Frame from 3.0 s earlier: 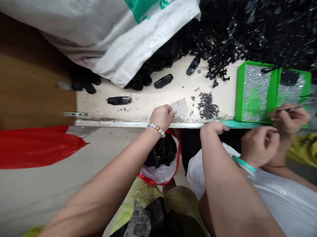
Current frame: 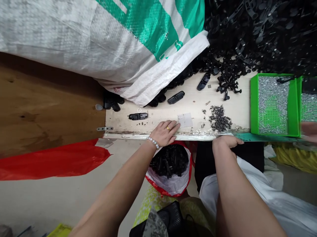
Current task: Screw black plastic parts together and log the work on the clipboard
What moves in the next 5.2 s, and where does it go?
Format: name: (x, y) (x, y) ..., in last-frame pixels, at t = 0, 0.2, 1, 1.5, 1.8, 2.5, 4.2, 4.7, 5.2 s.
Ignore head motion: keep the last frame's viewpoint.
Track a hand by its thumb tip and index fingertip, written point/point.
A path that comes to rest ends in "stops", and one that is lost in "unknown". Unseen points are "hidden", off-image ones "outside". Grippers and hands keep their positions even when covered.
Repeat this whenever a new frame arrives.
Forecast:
left hand: (175, 136)/(179, 125) (175, 137)/(179, 125) (175, 136)/(179, 125) (175, 137)/(179, 125) (174, 136)/(180, 126) (174, 137)/(180, 125) (175, 137)/(179, 125) (176, 134)/(174, 118) (181, 127)/(178, 114)

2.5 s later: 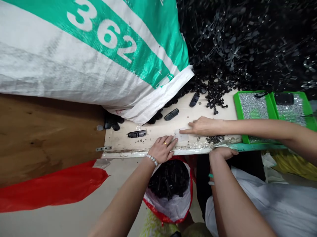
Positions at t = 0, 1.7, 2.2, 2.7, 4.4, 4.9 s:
small white paper slip: (180, 136) (180, 136) (177, 132) (183, 131) (187, 130) (187, 130)
left hand: (173, 149)/(177, 137) (173, 149)/(177, 138) (174, 146)/(172, 131) (178, 139)/(175, 127) (188, 133)/(181, 122) (181, 143)/(184, 130)
right hand: (196, 127)/(181, 129) (226, 126)/(211, 120) unknown

